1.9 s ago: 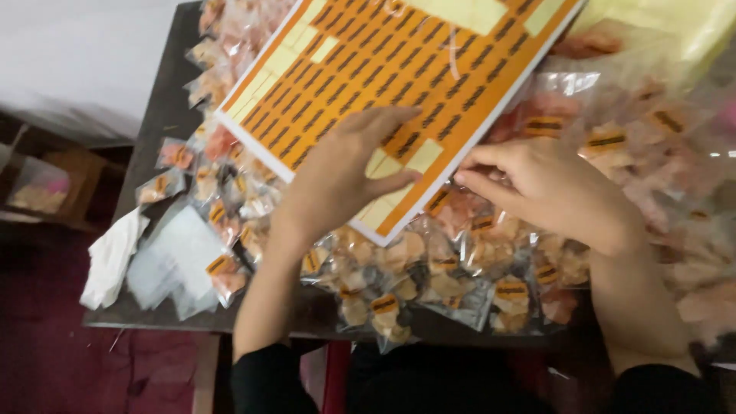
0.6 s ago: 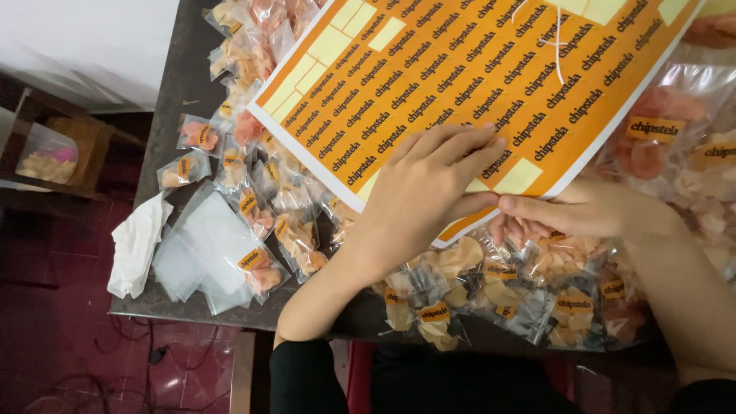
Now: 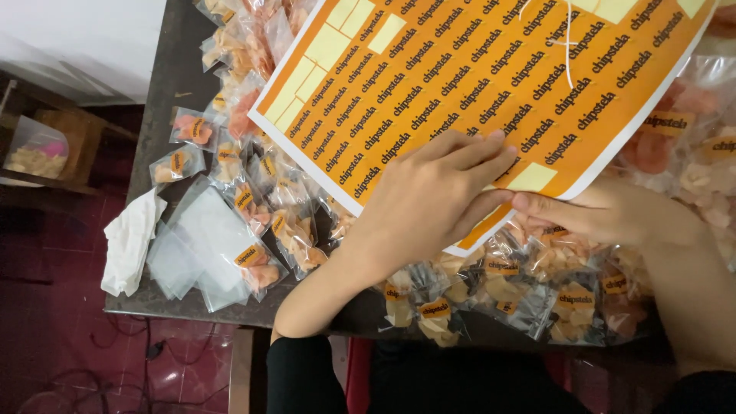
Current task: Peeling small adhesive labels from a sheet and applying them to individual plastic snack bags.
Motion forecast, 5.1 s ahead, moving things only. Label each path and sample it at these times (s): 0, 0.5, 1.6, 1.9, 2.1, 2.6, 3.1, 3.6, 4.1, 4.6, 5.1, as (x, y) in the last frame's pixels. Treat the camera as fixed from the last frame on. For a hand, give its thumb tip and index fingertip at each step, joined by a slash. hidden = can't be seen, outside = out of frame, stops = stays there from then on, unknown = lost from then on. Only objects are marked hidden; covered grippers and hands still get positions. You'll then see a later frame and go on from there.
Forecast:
orange label sheet: (477, 78) (478, 82) (484, 87) (484, 87) (484, 87) (483, 72) (513, 45) (509, 49) (496, 56) stops
orange chipstela sticker: (507, 168) (499, 186) (516, 153) (563, 207) (571, 212) (555, 171) (549, 175) (545, 185) (419, 253) hidden hidden
left hand: (507, 193)/(514, 153) (511, 199)/(507, 179) (493, 147)/(496, 145) (548, 194)/(544, 189) (565, 241)/(551, 201) (425, 284)/(521, 177) (541, 198)/(551, 144) (474, 135)/(529, 129) (337, 188)/(392, 183) (329, 226)/(322, 204) (358, 199)/(337, 172)
right hand: (519, 199)/(518, 215) (518, 227)/(518, 232) (598, 236)/(576, 251) (583, 223)/(569, 158) (573, 213)/(560, 211) (570, 185)/(552, 164) (564, 191)/(544, 163) (553, 199)/(532, 174) (437, 271)/(415, 249) (384, 255)/(360, 234) (397, 254)/(382, 228)

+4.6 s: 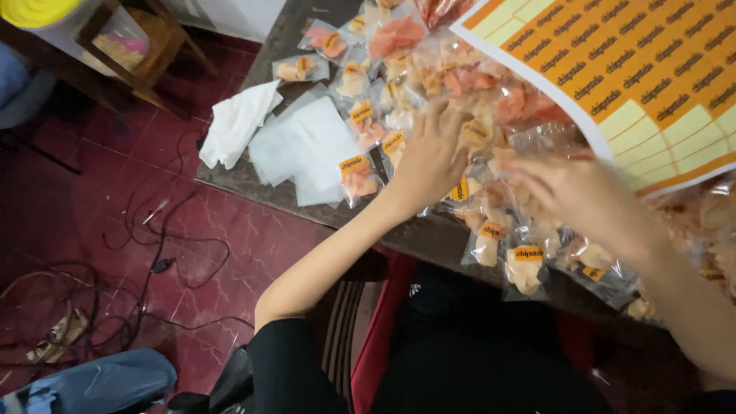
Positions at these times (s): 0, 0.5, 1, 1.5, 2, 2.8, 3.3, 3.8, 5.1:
clear bag of pink chips: (469, 83) (469, 83) (469, 83) (469, 83) (492, 98) (438, 138) (623, 178) outside outside
left hand: (465, 147)/(470, 122) (482, 139)/(474, 106) (447, 109)/(445, 89) (511, 102)/(478, 85) (496, 108)/(503, 106) (435, 160)/(427, 138) (597, 227)/(583, 223) outside outside
right hand: (519, 181)/(494, 160) (528, 185)/(512, 164) (500, 154)/(482, 132) (563, 129)/(561, 107) (514, 149)/(507, 114) (496, 192)/(477, 166) (656, 268)/(617, 255) outside outside

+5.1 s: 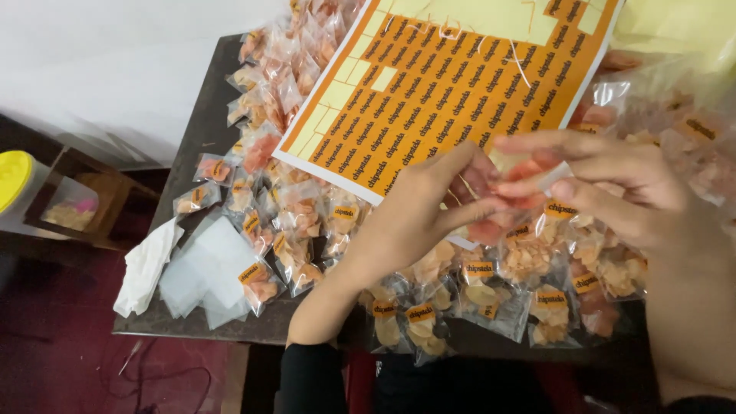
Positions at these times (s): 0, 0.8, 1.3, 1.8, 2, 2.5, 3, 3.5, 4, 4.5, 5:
orange chipstela sticker: (554, 176) (588, 129) (595, 152) (584, 168) (576, 178) (586, 193) (591, 185) (611, 175) (606, 193) (642, 160) (626, 172)
clear bag of pink chips: (515, 190) (526, 181) (518, 174) (512, 173) (503, 184) (514, 204) (522, 213) (536, 220) (531, 206) (516, 168) (516, 187)
left hand: (501, 212)/(494, 190) (495, 199)/(497, 174) (486, 191)/(492, 171) (485, 187)/(486, 173) (504, 222)/(490, 160) (508, 251)/(513, 198) (511, 259)/(519, 202) (521, 271)/(529, 230) (510, 234)/(509, 229) (492, 197)/(510, 188) (509, 226)/(491, 114)
right hand: (547, 185)/(510, 185) (580, 151)/(540, 154) (583, 167)/(542, 174) (577, 186)/(536, 180) (568, 202)/(546, 215) (584, 217)/(547, 220) (590, 209)/(544, 197) (599, 191)/(559, 202) (586, 213)/(529, 194) (626, 172)/(553, 164) (607, 188)/(542, 177)

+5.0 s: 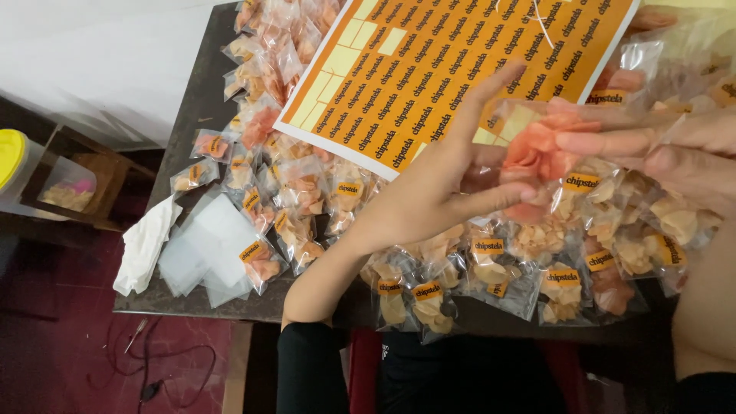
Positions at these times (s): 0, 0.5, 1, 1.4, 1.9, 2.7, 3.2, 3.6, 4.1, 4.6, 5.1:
orange chipstela sticker: (667, 133) (664, 106) (605, 126) (560, 185) (560, 174) (569, 202) (550, 200) (544, 201) (556, 182) (542, 174) (532, 163)
clear bag of pink chips: (541, 153) (537, 149) (529, 144) (527, 143) (519, 140) (517, 158) (511, 169) (512, 166) (507, 163) (515, 177) (509, 163)
left hand: (531, 196)/(516, 71) (528, 205)/(550, 110) (528, 205)/(551, 101) (531, 206)/(551, 100) (538, 186)/(548, 105) (520, 180)/(554, 129) (516, 185)/(552, 139) (514, 188)/(551, 140) (513, 178)/(543, 127) (539, 206)/(559, 161) (516, 178)/(531, 170)
right hand: (644, 152)/(568, 143) (641, 136)/(570, 127) (620, 107)/(587, 107) (577, 158)/(547, 163) (569, 169)/(546, 153) (583, 195)/(534, 185) (570, 204)/(528, 184) (568, 207)/(525, 186) (573, 167)/(556, 172) (562, 178)/(549, 174) (519, 170)/(540, 174)

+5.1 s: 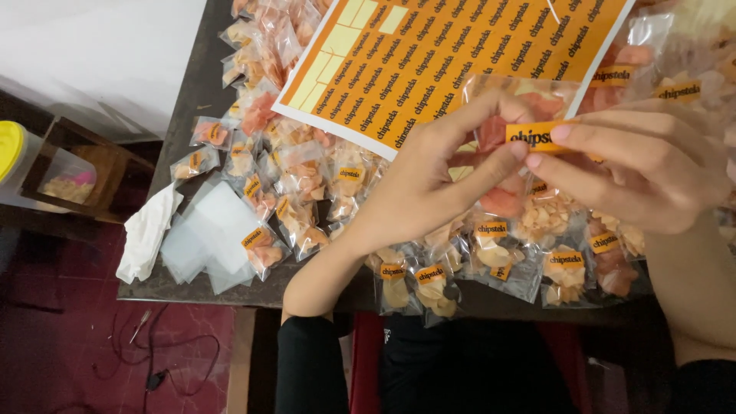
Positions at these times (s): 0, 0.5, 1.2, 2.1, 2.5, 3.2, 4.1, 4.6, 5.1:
orange chipstela sticker: (537, 137) (541, 137) (546, 139) (551, 129) (552, 114) (564, 108) (583, 105) (572, 121) hidden
clear bag of pink chips: (514, 135) (498, 138) (505, 131) (515, 122) (508, 110) (510, 102) (522, 111) (519, 105) (535, 116)
left hand: (521, 150)/(537, 141) (521, 154)/(527, 154) (525, 148)/(529, 144) (534, 152)/(545, 92) (532, 139)/(536, 67) (543, 144)/(531, 59) (530, 147)/(546, 72) (538, 146)/(538, 62) (526, 160)/(552, 77)
right hand: (523, 147)/(545, 149) (552, 153)/(562, 117) (579, 177)/(573, 97) (553, 134)/outside (553, 122)/(686, 6) (572, 122)/(676, 34) (576, 119)/(579, 118) (559, 141)/(562, 126) (553, 143)/(553, 144)

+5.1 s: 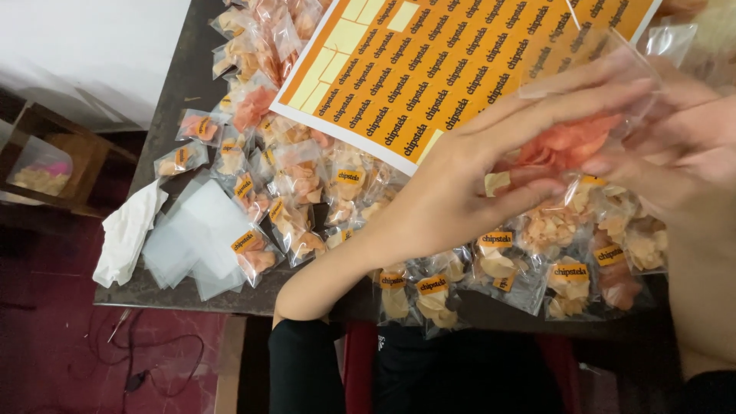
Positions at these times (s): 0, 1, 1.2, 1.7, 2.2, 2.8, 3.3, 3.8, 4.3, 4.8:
clear bag of pink chips: (569, 132) (578, 147) (581, 147) (573, 144) (585, 138) (577, 122) (588, 124) (585, 119) stops
left hand: (554, 178)/(608, 95) (563, 196)/(633, 113) (570, 198)/(639, 104) (564, 192)/(621, 92) (571, 185)/(635, 93) (567, 172)/(625, 77) (544, 161)/(627, 82) (553, 162)/(615, 83) (554, 162)/(620, 88) (548, 160)/(617, 87)
right hand: (583, 161)/(583, 161) (618, 121)/(626, 100) (618, 123)/(656, 125) (630, 121)/(608, 90) (618, 133)/(619, 85) (704, 163)/(692, 128) (611, 173)/(587, 159) (610, 167)/(583, 152) (611, 168)/(585, 149) (612, 168)/(587, 145)

